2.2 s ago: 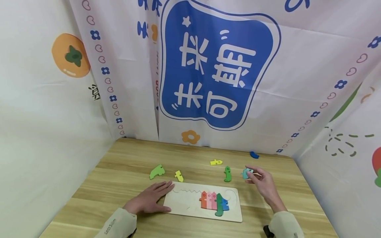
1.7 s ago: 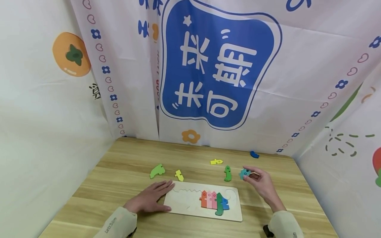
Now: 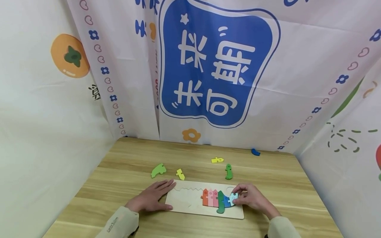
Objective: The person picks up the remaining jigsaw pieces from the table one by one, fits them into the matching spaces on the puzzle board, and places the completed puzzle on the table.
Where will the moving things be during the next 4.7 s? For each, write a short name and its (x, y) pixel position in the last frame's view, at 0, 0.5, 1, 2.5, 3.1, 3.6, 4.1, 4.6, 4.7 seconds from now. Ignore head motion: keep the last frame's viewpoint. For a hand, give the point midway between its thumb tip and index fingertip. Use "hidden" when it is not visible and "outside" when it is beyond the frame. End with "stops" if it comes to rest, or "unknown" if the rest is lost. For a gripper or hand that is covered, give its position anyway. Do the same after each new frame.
right hand: (227, 197) (226, 198) (226, 200) (228, 199) (229, 200) (229, 200) (241, 166) (247, 156) (246, 156)

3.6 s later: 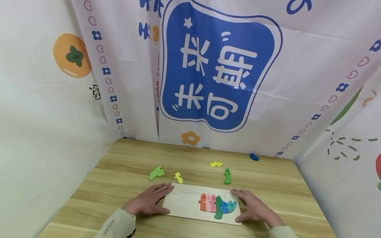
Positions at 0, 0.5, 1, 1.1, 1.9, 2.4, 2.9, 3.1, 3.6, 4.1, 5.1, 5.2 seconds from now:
dark blue tail puzzle piece: (254, 157) (254, 157) (253, 157) (252, 157) (246, 177) (241, 172) (238, 172) (237, 173) (237, 181) (232, 178) (229, 191) (230, 192)
right hand: (228, 205) (240, 170) (246, 160) (246, 160) (237, 176) (236, 167) (231, 166) (230, 167) (227, 173) (225, 176) (223, 189) (224, 190)

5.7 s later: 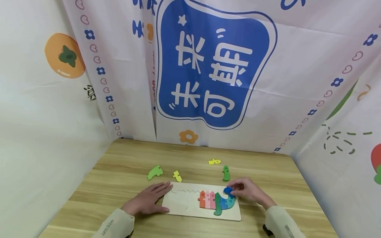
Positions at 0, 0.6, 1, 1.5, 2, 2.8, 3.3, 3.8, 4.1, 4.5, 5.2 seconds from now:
yellow puzzle piece: (215, 162) (215, 162) (215, 162) (215, 162) (215, 162) (215, 162) (215, 162) (215, 162) (215, 162) (208, 173) (207, 173)
right hand: (223, 190) (223, 191) (223, 191) (225, 195) (227, 202) stops

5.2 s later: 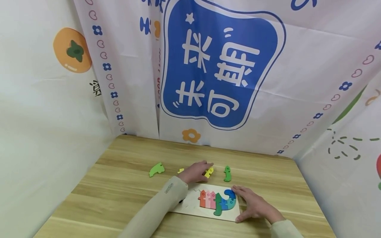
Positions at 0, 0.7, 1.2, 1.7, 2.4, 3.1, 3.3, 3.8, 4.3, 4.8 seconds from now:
yellow puzzle piece: (209, 173) (204, 171) (199, 177) (195, 192) (197, 197) stops
left hand: (206, 172) (201, 170) (197, 178) (192, 193) (194, 202) (195, 202) (195, 201) (189, 195) (171, 196) (171, 197)

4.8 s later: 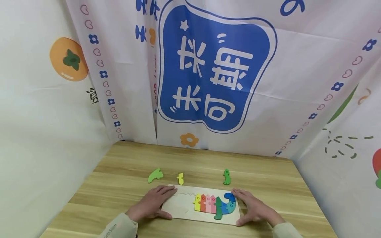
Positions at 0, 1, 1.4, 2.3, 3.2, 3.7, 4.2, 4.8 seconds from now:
green leg puzzle piece: (227, 177) (227, 177) (227, 177) (212, 168) (192, 177) (192, 189) (191, 202) (192, 204)
left hand: (170, 202) (223, 175) (222, 177) (205, 168) (186, 177) (186, 189) (187, 202) (187, 204)

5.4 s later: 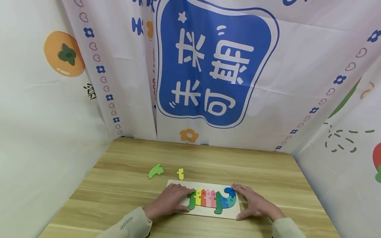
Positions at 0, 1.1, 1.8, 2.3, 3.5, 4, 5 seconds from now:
left hand: (187, 200) (169, 195) (170, 187) (177, 174) (176, 165) (178, 167) (174, 166)

